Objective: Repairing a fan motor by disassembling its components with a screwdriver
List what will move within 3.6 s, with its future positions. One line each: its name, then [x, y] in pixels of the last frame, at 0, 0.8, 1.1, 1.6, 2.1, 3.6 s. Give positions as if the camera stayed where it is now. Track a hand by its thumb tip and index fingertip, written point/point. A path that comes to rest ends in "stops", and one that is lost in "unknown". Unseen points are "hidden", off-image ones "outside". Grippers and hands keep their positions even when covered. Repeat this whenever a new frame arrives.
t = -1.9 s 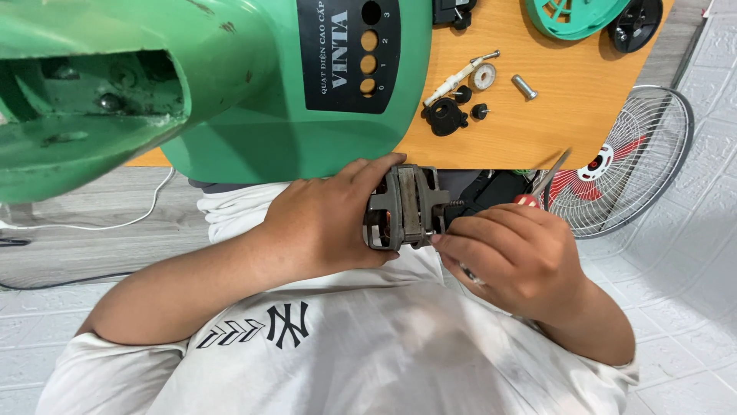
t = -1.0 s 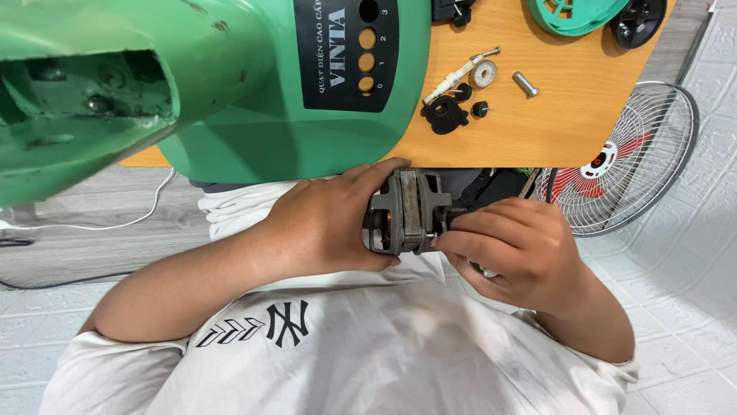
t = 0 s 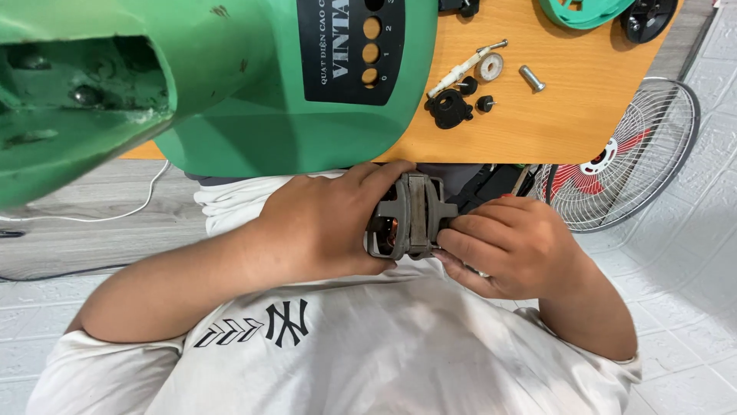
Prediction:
grey metal fan motor: [412, 216] [432, 201] [457, 195] [443, 205] [436, 200] [425, 205]
screwdriver with flag-pattern handle: [507, 199] [503, 240] [534, 246] [564, 193] [527, 243] [578, 228]
thin metal motor screw: [434, 251] [455, 234] [481, 236] [467, 232] [464, 223] [507, 220]
left hand: [384, 262]/[398, 161] [408, 240]/[422, 156] [421, 219]/[460, 138] [419, 254]/[452, 159] [413, 250]/[447, 149] [402, 255]/[438, 161]
right hand: [439, 248]/[444, 234] [453, 244]/[468, 224] [480, 243]/[491, 226] [487, 243]/[484, 238] [478, 233]/[481, 217] [521, 225]/[525, 210]

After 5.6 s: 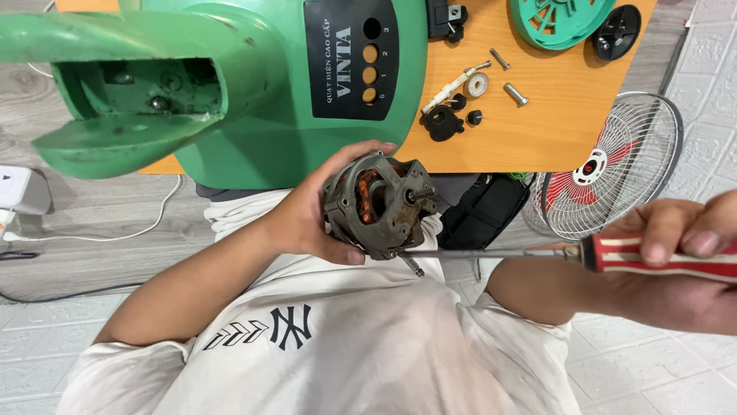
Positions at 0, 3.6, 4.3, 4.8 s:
grey metal fan motor: [378, 205] [388, 215] [369, 192] [428, 221]
screwdriver with flag-pattern handle: [590, 254] [629, 245] [646, 258] [547, 239]
left hand: [359, 261]/[385, 148] [364, 233]/[391, 178] [324, 242]/[372, 163] [377, 241]/[411, 189]
right hand: outside [705, 221]/[674, 244] outside [474, 290]/[515, 243]

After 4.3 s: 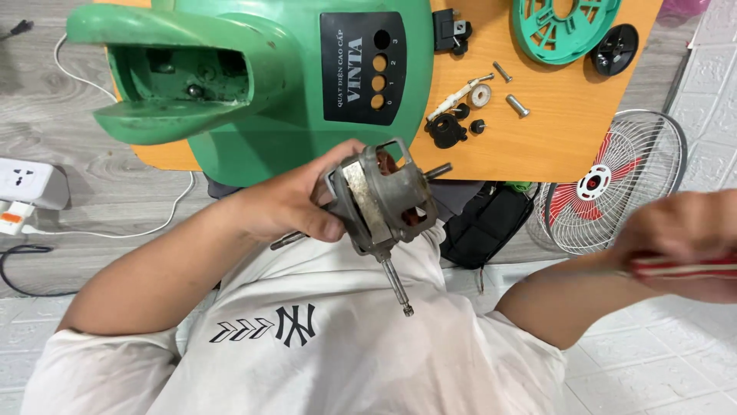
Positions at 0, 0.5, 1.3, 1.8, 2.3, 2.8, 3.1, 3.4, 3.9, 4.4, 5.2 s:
grey metal fan motor: [378, 198] [433, 226] [447, 170] [454, 158] [439, 195] [383, 192] [353, 158] [347, 153] [346, 150] [344, 150] [354, 162]
screwdriver with flag-pattern handle: [640, 269] [544, 246] [534, 204] [540, 194] [510, 262] [546, 266] [596, 291] [556, 255] [532, 250] [519, 273] [538, 281]
left hand: [335, 243]/[381, 171] [385, 242]/[417, 196] [280, 111]/[418, 166] [346, 163]/[430, 184] [389, 259]/[436, 193] [377, 266]/[382, 115] [354, 211]/[355, 105] [346, 204]/[357, 103] [344, 199]/[358, 121] [334, 188]/[340, 118] [354, 201]/[343, 119]
right hand: outside [475, 293]/[514, 249] [469, 238]/[510, 187] [468, 226]/[519, 173] [432, 262]/[488, 237] [570, 358]/[629, 302] [715, 360]/[705, 294] [672, 300]/[702, 267] [651, 311]/[667, 270] [572, 333]/[630, 312] [625, 336]/[642, 318]

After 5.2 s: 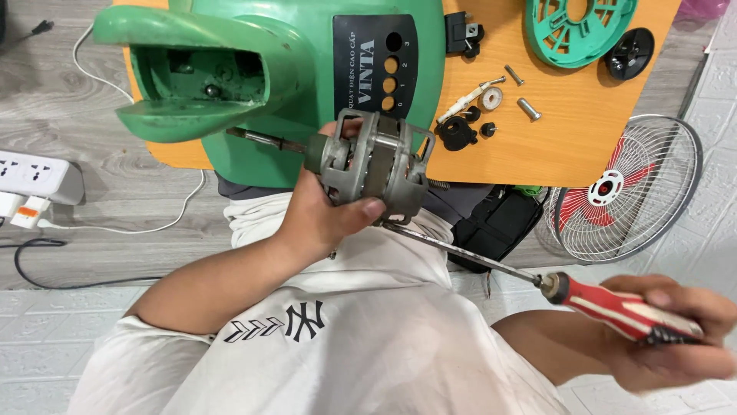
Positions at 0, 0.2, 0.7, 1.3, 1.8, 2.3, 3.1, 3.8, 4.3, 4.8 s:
screwdriver with flag-pattern handle: [558, 288] [562, 263] [562, 257] [558, 254] [573, 263] [574, 251] [579, 258] [558, 249] [560, 254] [578, 256]
left hand: [375, 204]/[365, 122] [380, 210]/[362, 124] [380, 202]/[364, 124] [375, 193]/[357, 122] [372, 199]/[362, 124] [367, 198]/[360, 122] [367, 201]/[359, 128] [375, 206]/[348, 127] [374, 205]/[345, 126] [382, 211]/[357, 124]
right hand: [652, 347]/[669, 330] [700, 320]/[708, 282] [698, 338]/[696, 259] [663, 315]/[706, 266] [648, 310]/[722, 283] [638, 286]/[722, 262] [656, 306]/outside [686, 301]/[680, 248] [641, 302]/[703, 270] [676, 292]/[720, 260]

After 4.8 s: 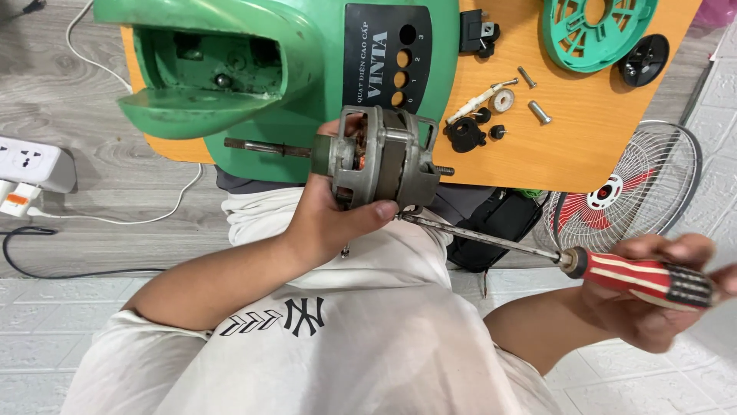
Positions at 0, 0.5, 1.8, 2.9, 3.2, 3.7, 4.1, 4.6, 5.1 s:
grey metal fan motor: [383, 159] [381, 158] [381, 161] [419, 175] [414, 171] [416, 169] [388, 166] [381, 167] [383, 173]
screwdriver with flag-pattern handle: [576, 262] [555, 243] [563, 253] [484, 253] [478, 251] [470, 252] [567, 276] [609, 295] [591, 278]
left hand: [385, 209]/[364, 119] [383, 204]/[359, 116] [384, 207]/[361, 121] [423, 224]/[397, 139] [421, 220]/[389, 136] [421, 215]/[395, 136] [386, 223]/[402, 150] [380, 228]/[394, 150] [381, 231]/[394, 154]
right hand: [670, 300]/[716, 271] [657, 282]/[660, 245] [620, 295]/[691, 278] [432, 228]/[458, 221] [434, 222]/[451, 217] [440, 219]/[451, 219] [661, 358]/[703, 353] [729, 357]/[735, 357] [724, 336]/[729, 327]

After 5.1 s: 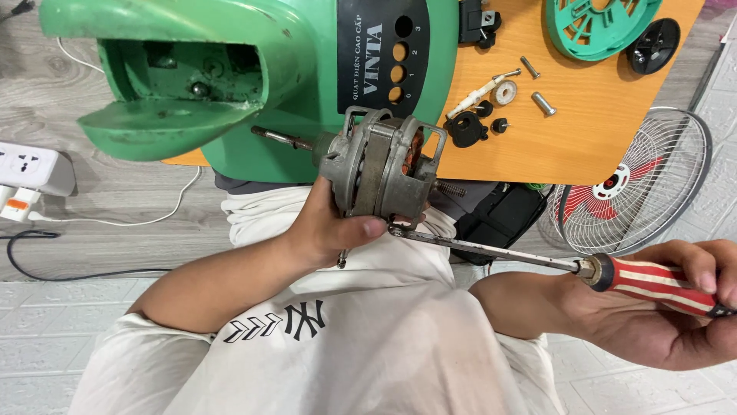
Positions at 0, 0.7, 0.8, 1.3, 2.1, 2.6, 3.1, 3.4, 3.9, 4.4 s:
grey metal fan motor: [380, 168] [388, 176] [388, 177] [390, 177] [384, 172] [365, 164] [352, 158] [355, 163] [358, 153] [365, 154]
screwdriver with flag-pattern handle: [599, 271] [597, 256] [600, 256] [595, 254] [592, 301] [580, 280] [554, 250] [538, 228] [521, 214] [514, 204]
left hand: [380, 229]/[391, 149] [376, 237]/[403, 164] [375, 238]/[403, 163] [379, 236]/[402, 155] [383, 230]/[392, 143] [375, 224]/[346, 122] [365, 214]/[325, 114] [369, 224]/[324, 124] [373, 214]/[324, 115] [381, 213]/[331, 110]
right hand: outside [733, 301]/outside [734, 301]/outside [729, 294]/[736, 277] [722, 391]/[718, 331] [691, 298]/[712, 337] [660, 294]/[675, 264] [598, 248]/[637, 199] [563, 236]/[599, 210] [600, 206]/[590, 162]

